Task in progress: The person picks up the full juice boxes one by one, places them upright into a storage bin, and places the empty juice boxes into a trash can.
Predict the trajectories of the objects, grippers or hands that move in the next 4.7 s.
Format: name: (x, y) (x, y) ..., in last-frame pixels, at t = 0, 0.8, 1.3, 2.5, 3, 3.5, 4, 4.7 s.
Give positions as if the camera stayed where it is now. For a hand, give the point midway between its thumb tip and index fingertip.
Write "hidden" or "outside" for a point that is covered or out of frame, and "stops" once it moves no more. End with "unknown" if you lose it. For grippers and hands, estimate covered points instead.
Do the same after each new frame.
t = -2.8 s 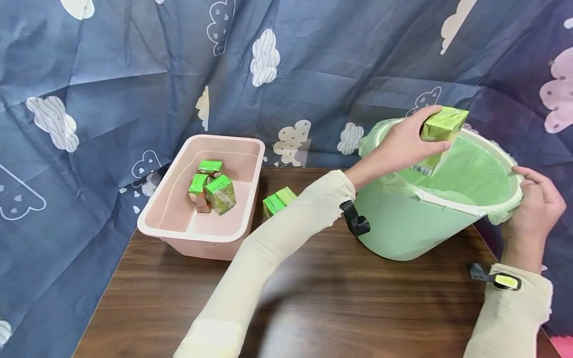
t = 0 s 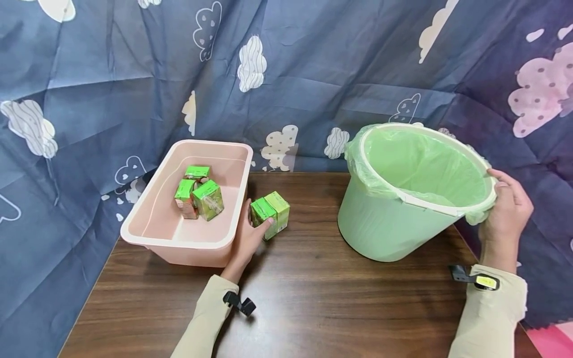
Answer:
juice box with bright green top: (263, 216) (273, 242) (304, 241) (397, 138) (401, 135) hidden hidden hidden
left hand: (269, 210) (281, 233) (311, 235) (405, 121) (412, 116) (402, 120) (358, 144) (291, 242)

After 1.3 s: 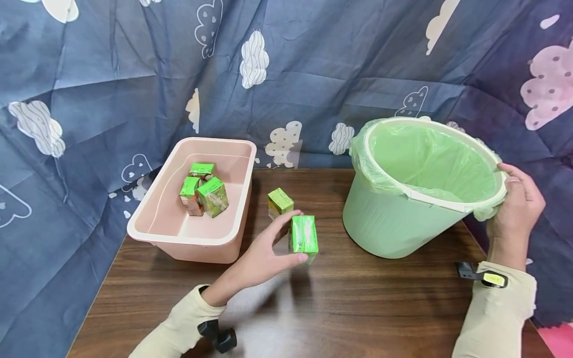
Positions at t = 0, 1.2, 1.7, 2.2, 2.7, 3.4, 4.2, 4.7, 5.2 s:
juice box with bright green top: (304, 239) (400, 133) (405, 130) hidden hidden hidden hidden hidden hidden
left hand: (314, 232) (410, 115) (418, 110) (407, 115) (362, 139) (294, 239) (266, 239) (278, 209) (284, 200)

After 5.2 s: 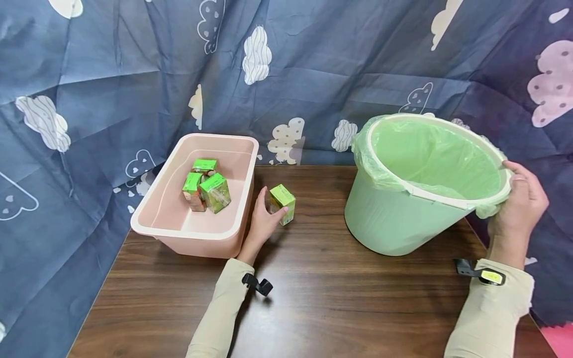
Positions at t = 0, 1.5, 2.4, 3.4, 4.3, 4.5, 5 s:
light green juice box: (282, 204) (278, 254) (318, 198) (368, 141) (305, 269) stops
left hand: (285, 197) (282, 247) (323, 184) (378, 123) (388, 116) (377, 120) (344, 137)

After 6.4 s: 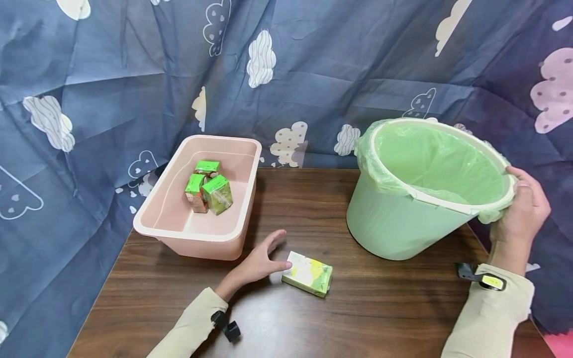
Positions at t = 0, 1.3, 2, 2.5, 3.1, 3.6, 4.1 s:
light green juice box: (307, 273) (308, 270) (315, 252) (321, 210) (371, 146) (407, 136) (441, 128)
left hand: (298, 247) (303, 263) (301, 243) (305, 200) (359, 142) (396, 126) (430, 125)

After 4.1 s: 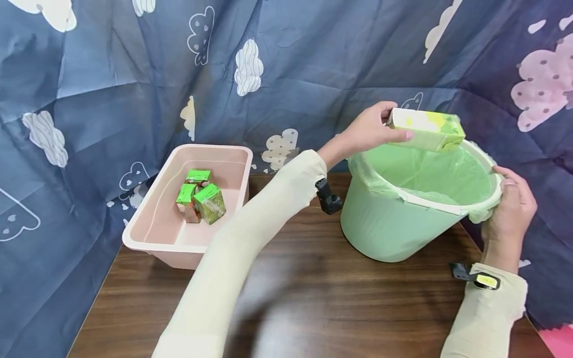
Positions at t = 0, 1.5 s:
left hand: (416, 127) (267, 188)

